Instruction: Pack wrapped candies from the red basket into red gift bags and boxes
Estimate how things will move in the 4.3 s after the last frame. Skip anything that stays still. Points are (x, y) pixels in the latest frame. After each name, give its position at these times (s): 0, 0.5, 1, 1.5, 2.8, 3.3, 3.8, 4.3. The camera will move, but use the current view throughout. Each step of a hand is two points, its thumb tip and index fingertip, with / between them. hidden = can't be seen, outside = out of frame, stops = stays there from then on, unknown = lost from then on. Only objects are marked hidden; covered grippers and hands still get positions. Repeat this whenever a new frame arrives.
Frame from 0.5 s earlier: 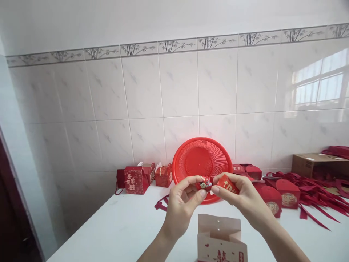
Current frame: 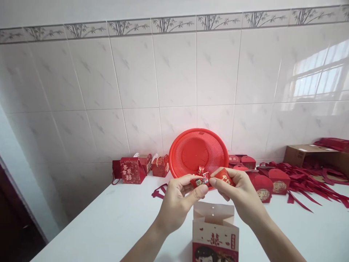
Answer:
small dark red candy with green label: (202, 181) (202, 181) (207, 179) (206, 178) (203, 181) (218, 195) hidden hidden
bright red candy packet with gold print: (224, 178) (221, 177) (224, 174) (222, 175) (221, 180) (236, 185) (223, 187) (214, 209)
left hand: (212, 187)/(214, 182) (212, 187)/(212, 191) (209, 181)/(216, 185) (207, 178)/(209, 191) (204, 182)/(203, 172) (206, 203)/(208, 204) (207, 224)/(214, 209) (209, 228)/(218, 205)
right hand: (208, 177)/(219, 189) (210, 179)/(224, 190) (213, 174)/(227, 188) (212, 175)/(223, 188) (207, 187)/(207, 181) (220, 192)/(225, 198) (217, 191)/(221, 195) (213, 200)/(210, 207)

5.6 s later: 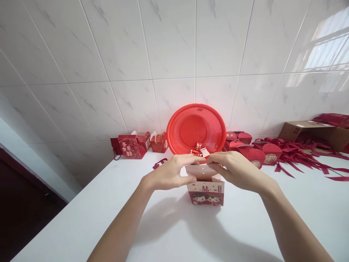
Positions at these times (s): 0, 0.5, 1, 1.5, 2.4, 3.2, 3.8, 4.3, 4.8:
cartoon couple gift box: (206, 186) (205, 189) (205, 188) (205, 188) (206, 188) (206, 188) (203, 192) (203, 191) (204, 194)
left hand: (197, 178)/(209, 162) (198, 174)/(205, 172) (199, 177)/(205, 165) (200, 177)/(204, 165) (200, 178)/(202, 180) (200, 183)/(187, 182) (202, 182)/(203, 179) (201, 181)/(205, 177) (200, 183)/(202, 184)
right hand: (213, 162)/(217, 173) (212, 162)/(215, 171) (208, 171)/(207, 170) (214, 174)/(214, 177) (217, 174)/(217, 173) (219, 174)/(216, 165) (214, 150)/(217, 153) (209, 149)/(208, 152) (210, 149)/(210, 152)

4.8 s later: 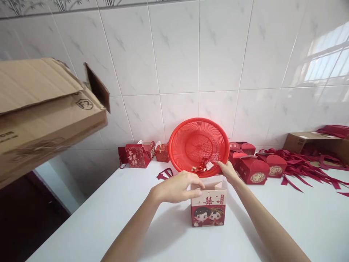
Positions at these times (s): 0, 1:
cartoon couple gift box: (208, 205) (216, 215)
red plastic basket: (198, 147) (193, 167)
left hand: (204, 193)/(206, 195) (213, 204)/(216, 209)
right hand: (213, 159)/(214, 162) (223, 177)/(220, 175)

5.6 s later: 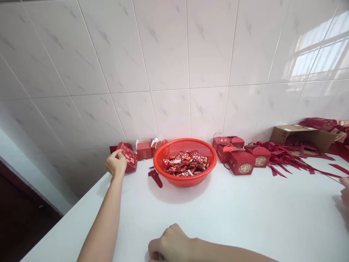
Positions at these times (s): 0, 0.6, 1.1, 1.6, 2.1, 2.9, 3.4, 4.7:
red floral gift bag with gold characters: (127, 157) (175, 172) (189, 193) (195, 194) (198, 199) stops
left hand: (119, 154)/(121, 150) (161, 143)/(163, 141) (190, 167)/(196, 163) (189, 170)/(193, 170) (192, 183)/(187, 193) (184, 170)/(186, 172) (186, 178)/(189, 159) (186, 152)/(179, 158)
right hand: outside/(152, 261) (189, 179)/(191, 190) (204, 166)/(208, 170) (201, 168)/(214, 174) (202, 180)/(213, 186) (191, 164)/(190, 149) (187, 157)/(192, 160) (198, 148)/(204, 149)

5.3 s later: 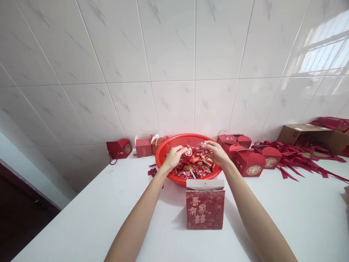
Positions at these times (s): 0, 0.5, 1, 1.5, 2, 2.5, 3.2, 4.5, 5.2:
bunch of red and white wrapped candies: (201, 147) (205, 147) (199, 151) (197, 152) (197, 151) (201, 149) (201, 145) (200, 159) (193, 151)
left hand: (187, 148)/(184, 153) (189, 148)/(180, 155) (191, 149)/(186, 155) (192, 152)/(188, 156) (192, 149)/(190, 153) (186, 143)/(187, 146) (191, 152)/(192, 146) (196, 156)/(195, 150) (193, 154)/(192, 142)
right hand: (201, 147)/(204, 146) (203, 140)/(200, 145) (197, 155)/(196, 147) (193, 158)/(195, 154) (194, 154)/(195, 152) (197, 150)/(202, 149) (203, 142)/(203, 145) (194, 153)/(198, 151) (192, 152)/(193, 157)

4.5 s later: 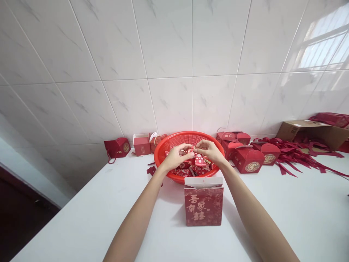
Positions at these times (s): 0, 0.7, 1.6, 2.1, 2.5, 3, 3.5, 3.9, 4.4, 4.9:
bunch of red and white wrapped candies: (198, 156) (191, 148) (200, 146) (199, 147) (199, 146) (200, 147) (199, 146) (202, 144) stops
left hand: (195, 154)/(194, 148) (192, 152)/(190, 140) (178, 162)/(179, 166) (182, 168)/(187, 159) (184, 166)/(190, 166) (186, 152)/(187, 150) (185, 150)/(189, 150) (189, 167)/(193, 166) (188, 170)/(194, 168) (187, 168)/(195, 163)
right hand: (192, 150)/(197, 148) (190, 150)/(192, 155) (197, 144)/(203, 148) (197, 145)/(201, 148) (197, 145)/(201, 148) (197, 145)/(198, 147) (197, 145)/(199, 146) (200, 142)/(202, 143) (201, 142)/(203, 142) (200, 138)/(201, 142)

